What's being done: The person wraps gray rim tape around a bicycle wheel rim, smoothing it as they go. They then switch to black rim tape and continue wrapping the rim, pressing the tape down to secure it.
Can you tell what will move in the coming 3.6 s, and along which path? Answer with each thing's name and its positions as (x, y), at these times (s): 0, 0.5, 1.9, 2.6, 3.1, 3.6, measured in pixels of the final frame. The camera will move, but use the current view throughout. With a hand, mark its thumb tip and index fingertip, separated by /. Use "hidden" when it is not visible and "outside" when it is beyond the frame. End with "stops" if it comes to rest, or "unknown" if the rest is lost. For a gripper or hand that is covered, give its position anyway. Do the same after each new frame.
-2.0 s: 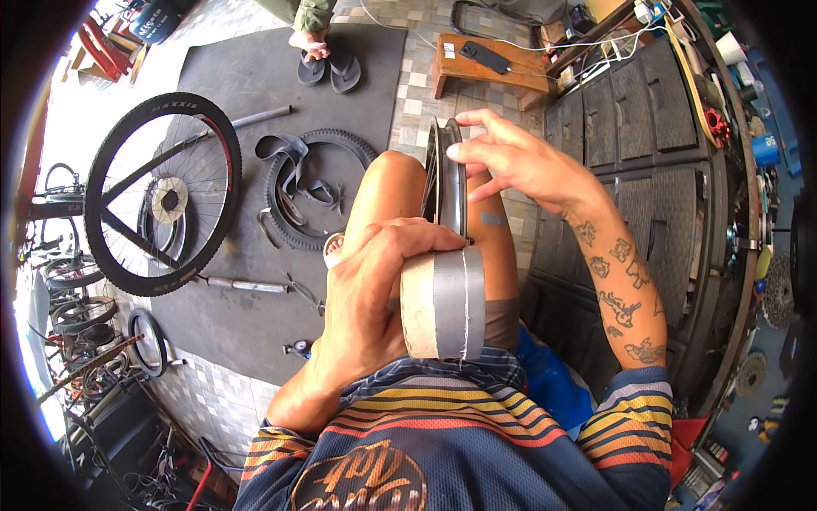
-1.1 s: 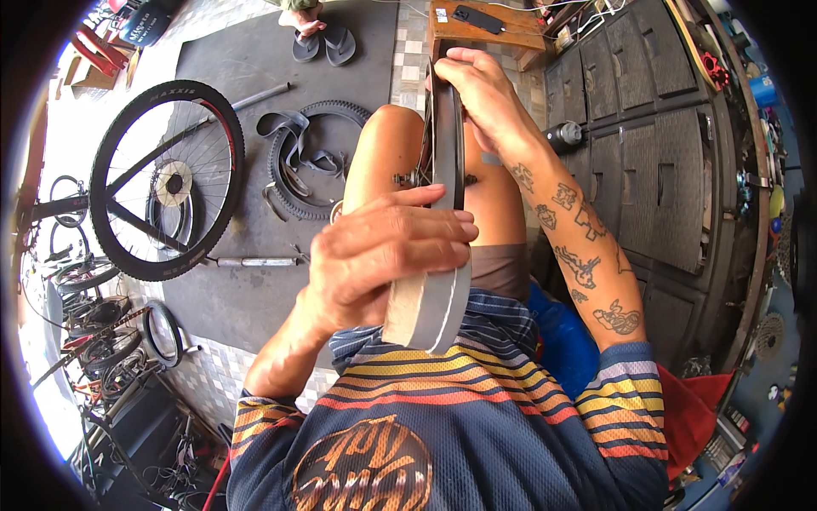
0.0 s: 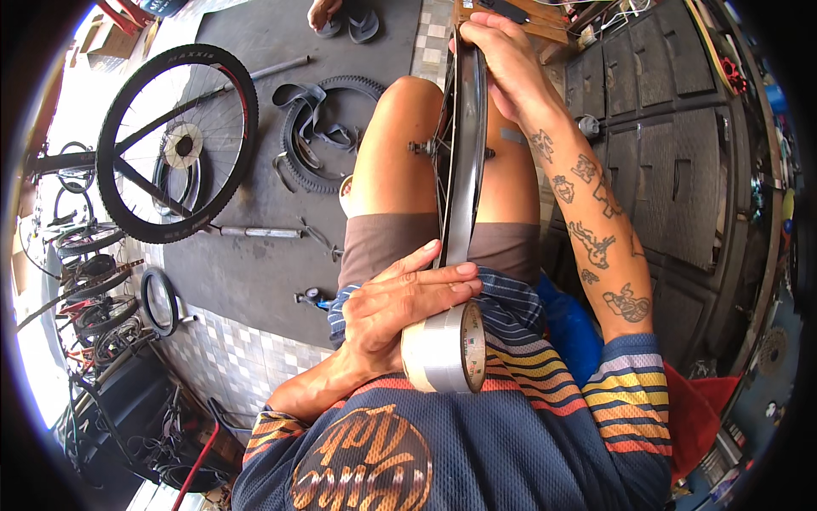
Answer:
roll of gray tape: (443, 349) (450, 332) (504, 68) (477, 72) (485, 164) (472, 230)
bicycle wheel without a tire: (462, 151) (468, 149) (463, 158) (453, 160) (453, 245) (469, 114)
left hand: (464, 328)/(467, 288) (470, 310)/(471, 274) (481, 29)/(486, 24) (455, 39)/(469, 13) (485, 137)/(508, 75) (466, 225)/(499, 162)
right hand: (455, 31)/(468, 22) (467, 22)/(469, 18) (436, 139)/(461, 73) (437, 140)/(460, 36) (456, 121)/(469, 47) (442, 129)/(468, 52)

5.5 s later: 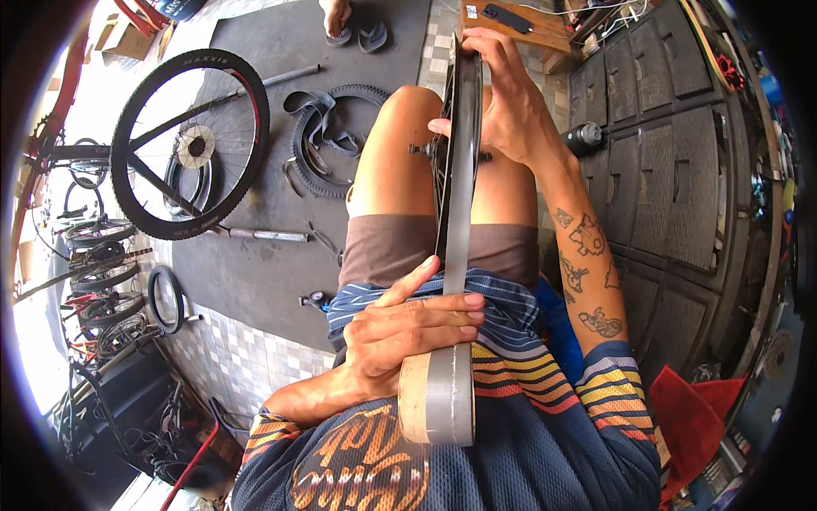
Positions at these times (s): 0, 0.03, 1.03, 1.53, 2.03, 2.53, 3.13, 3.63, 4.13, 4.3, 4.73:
roll of gray tape: (437, 393) (436, 393) (428, 352) (426, 343) (424, 340) (427, 316) (471, 38) (470, 86) (467, 105) (434, 192) (355, 312)
bicycle wheel without a tire: (460, 153) (459, 154) (460, 146) (462, 149) (464, 152) (463, 144) (456, 151) (449, 161) (448, 178) (457, 78) (453, 140)
left hand: (461, 359)/(467, 330) (461, 358)/(467, 330) (452, 324)/(457, 304) (452, 321)/(455, 295) (449, 319)/(454, 297) (446, 296)/(456, 275) (469, 38)/(482, 48) (452, 57)/(461, 65) (451, 99)/(480, 52) (447, 154)/(469, 114) (422, 281)/(455, 222)
right hand: (435, 122)/(463, 47) (435, 122)/(463, 47) (428, 117)/(458, 32) (431, 120)/(462, 36) (451, 125)/(490, 48) (450, 222)/(465, 143) (450, 129)/(467, 76) (465, 102)/(462, 39) (457, 99)/(460, 44) (448, 107)/(459, 44) (465, 102)/(461, 47)

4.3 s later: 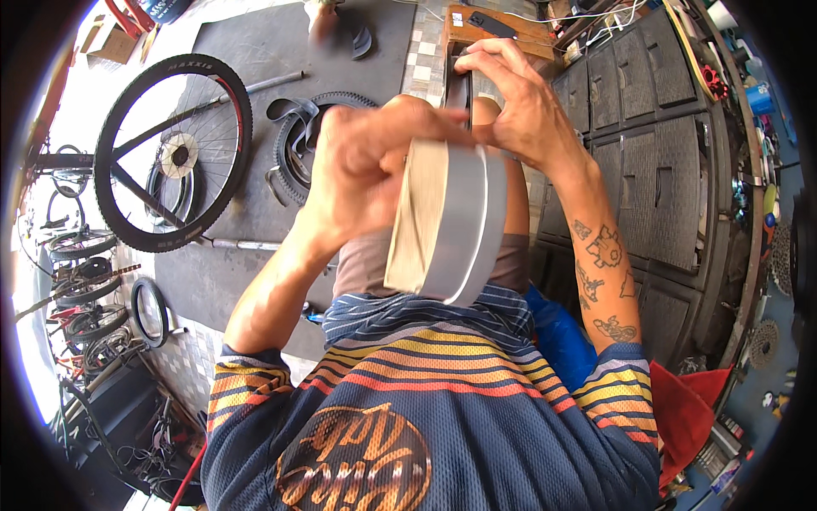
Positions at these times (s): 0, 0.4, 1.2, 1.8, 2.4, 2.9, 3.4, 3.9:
roll of gray tape: (446, 220) (383, 343) (431, 398) (435, 368) (441, 349) (440, 341) (437, 338) (465, 295)
bicycle wheel without a tire: (457, 100) (450, 160) (453, 163) (457, 166) (463, 167) (464, 168) (462, 165) (457, 148)
left hand: (458, 183)/(480, 144) (447, 311)/(473, 252) (453, 374)/(467, 335) (457, 347)/(462, 311) (457, 322)/(462, 298) (456, 318)/(460, 289) (450, 317)/(458, 290) (460, 248)/(474, 224)
right hand: (447, 128)/(460, 64) (461, 122)/(461, 67) (460, 117)/(464, 59) (465, 97)/(474, 57) (459, 106)/(477, 56) (462, 111)/(480, 59) (463, 212)/(476, 160) (455, 172)/(458, 112)

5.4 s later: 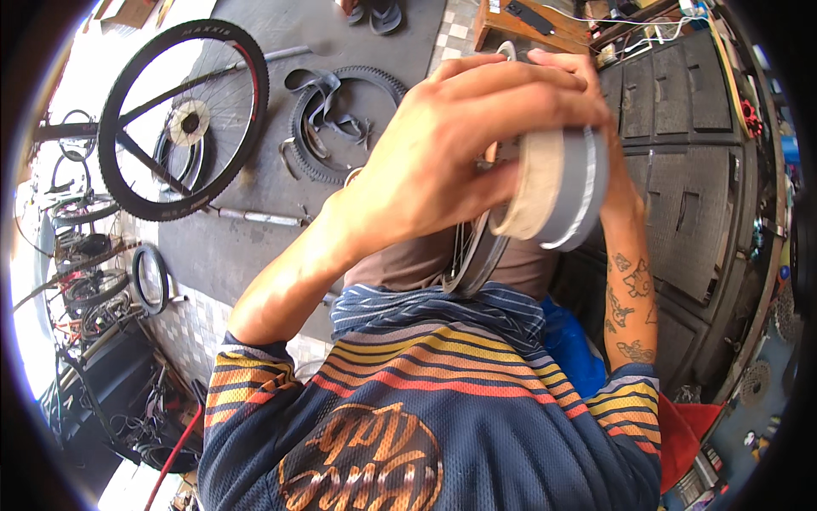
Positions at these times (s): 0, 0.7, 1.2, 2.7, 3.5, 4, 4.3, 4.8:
roll of gray tape: (551, 187) (488, 253) (512, 216) (438, 274) (447, 333) (448, 310) (446, 321) (447, 322)
bicycle wheel without a tire: (483, 243) (490, 136) (495, 118) (481, 164) (483, 169) stops
left hand: (535, 163)/(587, 120) (504, 268)/(548, 253) (505, 262)/(473, 191) (488, 320)/(460, 281) (444, 352)/(456, 319) (449, 346)/(451, 320) (445, 341)/(436, 334) (454, 333)/(454, 323)
right hand: (519, 129)/(522, 82) (496, 149)/(509, 78) (504, 133)/(516, 74) (497, 139)/(510, 71) (509, 136)/(514, 67) (509, 130)/(522, 64) (509, 126)/(521, 60) (519, 126)/(520, 57)

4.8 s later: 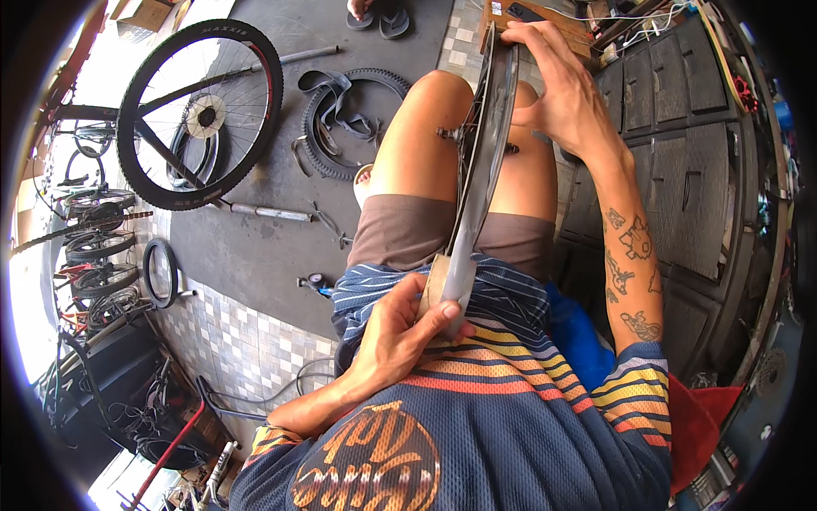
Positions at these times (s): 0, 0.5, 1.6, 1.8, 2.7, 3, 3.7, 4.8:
roll of gray tape: (447, 293) (457, 277) (506, 284) (506, 285) (492, 280) (490, 274) (485, 266) (523, 270)
bicycle wheel without a tire: (485, 141) (483, 133) (483, 146) (483, 147) (483, 148) (492, 139) (499, 123) (492, 125)
left hand: (453, 302)/(454, 296) (430, 297)/(455, 256) (507, 252)/(519, 221) (503, 246)/(521, 220) (510, 260)/(510, 226) (497, 255)/(505, 229) (481, 257)/(498, 205) (493, 242)/(491, 215)
right hand: (512, 101)/(507, 36) (496, 77)/(503, 22) (474, 45)/(489, 39) (474, 44)/(488, 41) (476, 45)/(489, 38) (506, 65)/(509, 38) (507, 246)/(510, 223) (528, 247)/(537, 224)

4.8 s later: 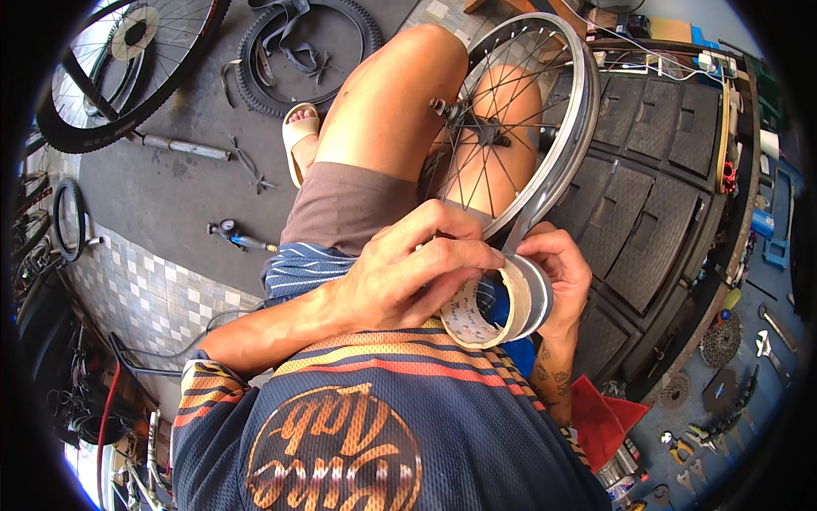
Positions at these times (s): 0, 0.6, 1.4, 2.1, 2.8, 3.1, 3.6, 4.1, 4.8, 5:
roll of gray tape: (498, 301) (488, 304) (467, 362) (459, 350) (438, 339) (443, 332) (439, 337) (414, 325) (399, 326) (415, 304)
bicycle wheel without a tire: (504, 133) (509, 133) (514, 138) (508, 142) (500, 134) (503, 134) (506, 136) (509, 142) (486, 120) (482, 110)
left hand: (474, 268)/(493, 256) (456, 271)/(494, 259) (479, 342)/(494, 303) (456, 357)/(479, 354) (452, 370)/(459, 310) (435, 354)/(433, 302) (446, 317)/(438, 226) (433, 318)/(407, 270) (415, 348)/(408, 285) (412, 323)/(425, 240)
right hand: (498, 267)/(515, 249) (495, 271)/(509, 253) (556, 110)/(532, 84) (547, 99)/(528, 86) (525, 99)/(530, 107) (529, 101)/(532, 108) (536, 103)/(534, 107) (546, 104)/(530, 106) (543, 38)/(535, 46) (553, 20)/(529, 39)

